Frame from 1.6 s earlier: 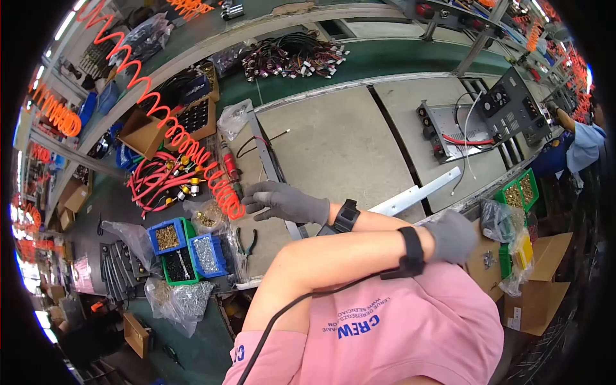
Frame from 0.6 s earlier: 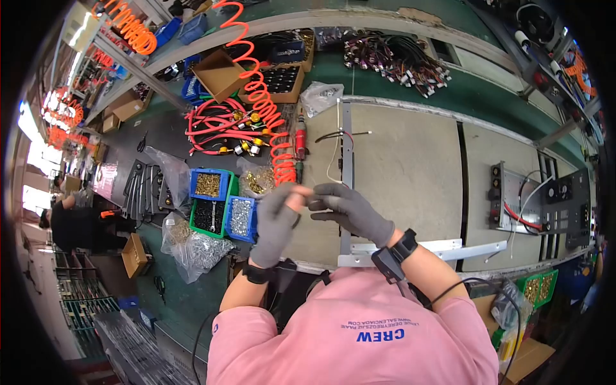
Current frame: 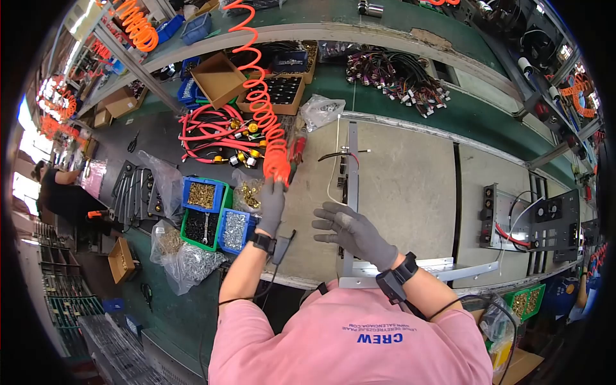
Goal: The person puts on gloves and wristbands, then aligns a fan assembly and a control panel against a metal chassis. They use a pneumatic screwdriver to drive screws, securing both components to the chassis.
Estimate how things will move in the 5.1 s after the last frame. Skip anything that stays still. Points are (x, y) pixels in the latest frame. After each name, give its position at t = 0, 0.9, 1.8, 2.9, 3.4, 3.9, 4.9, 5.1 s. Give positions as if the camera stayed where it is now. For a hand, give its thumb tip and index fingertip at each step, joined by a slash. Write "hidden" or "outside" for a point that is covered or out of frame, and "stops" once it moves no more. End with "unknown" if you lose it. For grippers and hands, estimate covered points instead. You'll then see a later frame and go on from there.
red pneumatic screwdriver with orange coiled hose: (297, 151) (330, 213) (333, 220) (332, 227) (332, 229) (331, 230) (335, 224) (333, 222)
left hand: (279, 178)/(281, 185) (410, 288)/(417, 272) (266, 195)/(262, 187) (275, 171)/(284, 168) (279, 167)/(291, 172) (282, 169)/(295, 170) (336, 280)/(347, 256) (339, 282)/(349, 255)
right hand: (341, 215)/(323, 205) (341, 218)/(324, 206) (341, 231)/(323, 213) (335, 240)/(320, 215) (333, 241)/(318, 215) (332, 242)/(320, 221) (334, 226)/(325, 220) (332, 228)/(325, 217)

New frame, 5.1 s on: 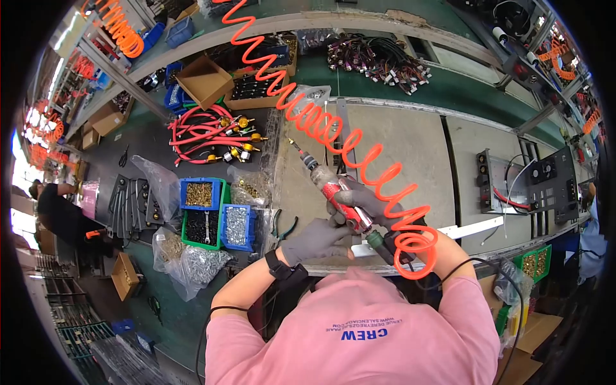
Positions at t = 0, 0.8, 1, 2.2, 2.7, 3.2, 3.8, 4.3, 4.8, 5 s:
red pneumatic screwdriver with orange coiled hose: (337, 194) (373, 317) (373, 320) (360, 313) (361, 305) (373, 307) (362, 310) (364, 308) (365, 315) (366, 315)
gray panel with two fans: (343, 164) (345, 180) stops
left hand: (350, 257)/(356, 229) (351, 245)/(358, 224) (352, 246)/(360, 225) (355, 246)/(360, 227) (352, 246)/(359, 226) (352, 248)/(361, 228) (357, 240)/(363, 226) (379, 212)/(362, 207) (379, 217)/(362, 216) (379, 218)/(364, 217)
right hand: (337, 198)/(328, 191) (366, 334)/(363, 306) (361, 337)/(364, 317) (344, 321)/(352, 302) (347, 316)/(358, 297) (359, 317)/(373, 297) (347, 315)/(364, 297) (348, 315)/(368, 294) (350, 323)/(367, 307) (353, 324)/(368, 306)

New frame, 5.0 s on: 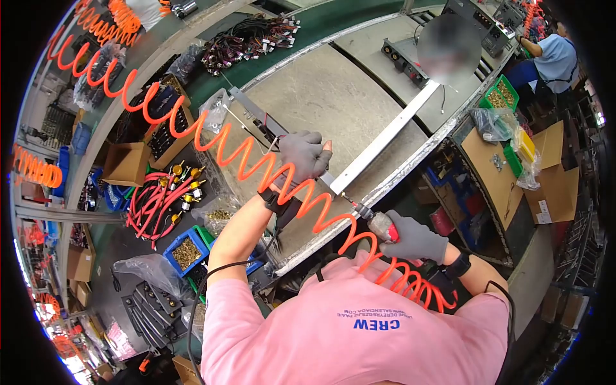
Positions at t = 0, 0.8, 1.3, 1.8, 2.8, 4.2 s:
red pneumatic screwdriver with orange coiled hose: (391, 232) (384, 232) (389, 240) (396, 247) (401, 251) (371, 231)
left hand: (329, 144)/(317, 154) (329, 144)/(317, 153) (276, 158)/(281, 158) (302, 230)/(303, 223) (350, 226)/(358, 228) (310, 198)/(293, 179)
right hand: (386, 248)/(386, 225) (379, 247)/(383, 226) (382, 255)/(384, 229) (392, 259)/(391, 235) (402, 264)/(395, 240) (367, 241)/(372, 225)

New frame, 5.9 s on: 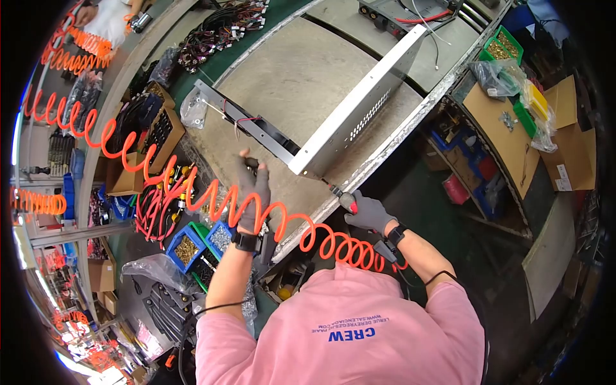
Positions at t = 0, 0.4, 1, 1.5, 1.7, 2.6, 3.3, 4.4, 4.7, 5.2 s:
red pneumatic screwdriver with orange coiled hose: (353, 207) (356, 210) (362, 220) (358, 221) (358, 222) (359, 218) (357, 212) (357, 209) (363, 218) (358, 215)
left hand: (265, 163)/(253, 152) (303, 199)/(302, 191) (314, 189)/(320, 184) (310, 191)/(318, 191) (310, 194)/(317, 190) (311, 187)/(320, 185) (300, 176)/(275, 134) (298, 170)/(272, 134) (274, 179)/(280, 173) (295, 189)/(300, 183)
right hand: (348, 216)/(358, 201) (352, 221)/(361, 205) (357, 234)/(363, 213) (351, 236)/(357, 212) (352, 236)/(359, 216) (351, 232)/(358, 209) (349, 225)/(357, 202) (348, 222)/(357, 199) (352, 236)/(363, 206) (346, 230)/(357, 197)

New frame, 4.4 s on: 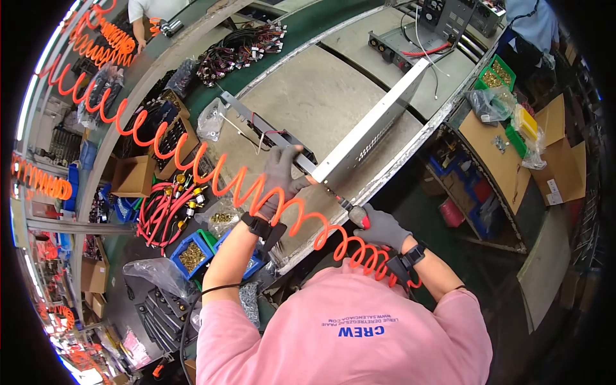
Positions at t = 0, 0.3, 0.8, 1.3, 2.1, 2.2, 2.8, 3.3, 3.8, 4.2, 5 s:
red pneumatic screwdriver with orange coiled hose: (365, 221) (372, 227) (369, 223) (371, 224) (370, 227) (368, 226) (368, 229) (350, 232) (326, 220) (325, 207) (330, 193)
left hand: (319, 180)/(297, 147) (290, 191)/(295, 186) (310, 201)/(314, 196) (303, 201)/(311, 201) (299, 169)/(304, 160) (305, 171)/(309, 163) (300, 186)/(308, 182) (290, 203)/(300, 197) (254, 238)/(260, 231) (194, 276)/(195, 272) (142, 302)/(137, 304)
right hand: (357, 233)/(365, 212) (363, 242)/(371, 217) (358, 236)/(367, 208) (360, 236)/(364, 211) (357, 238)/(360, 219) (360, 238)/(354, 230) (356, 245)/(360, 216) (342, 253)/(343, 218) (319, 239)/(311, 212) (325, 224)/(310, 202) (326, 209)/(316, 182)

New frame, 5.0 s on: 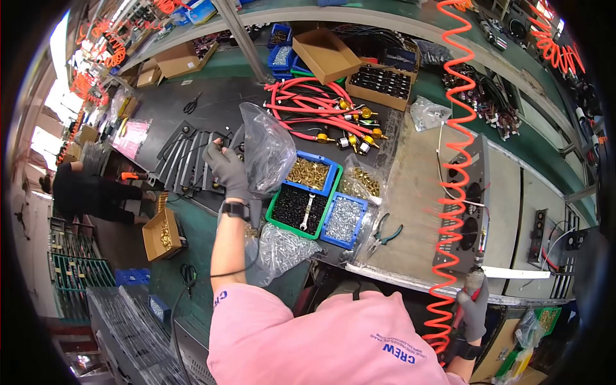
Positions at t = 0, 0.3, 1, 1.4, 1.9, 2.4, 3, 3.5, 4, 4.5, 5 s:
red pneumatic screwdriver with orange coiled hose: (473, 290) (472, 294) (469, 301) (482, 309) (496, 347) (490, 359) (511, 332) (515, 321) (509, 318) (508, 313) (510, 311)
narrow gray control panel with sockets: (214, 159) (229, 157) (229, 154) (210, 122) (554, 240) (516, 235) (497, 233) (515, 237) (541, 249) (540, 258) (537, 261)
left hand: (224, 147)/(214, 142) (227, 171)/(219, 165) (234, 167)/(225, 169) (231, 154)/(221, 153) (526, 226)/(540, 228) (512, 229)/(513, 221) (504, 244)/(502, 237) (528, 225)/(517, 232) (550, 224)/(546, 239) (548, 234)/(544, 247) (545, 239)/(541, 251)
right hand: (461, 294)/(472, 273) (460, 299)/(472, 278) (457, 306)/(467, 290) (471, 315)/(483, 297) (486, 352)/(504, 334) (484, 363)/(498, 352) (506, 334)/(517, 323) (512, 321)/(520, 312) (507, 320)/(511, 311) (507, 317)/(508, 307) (509, 315)/(511, 304)

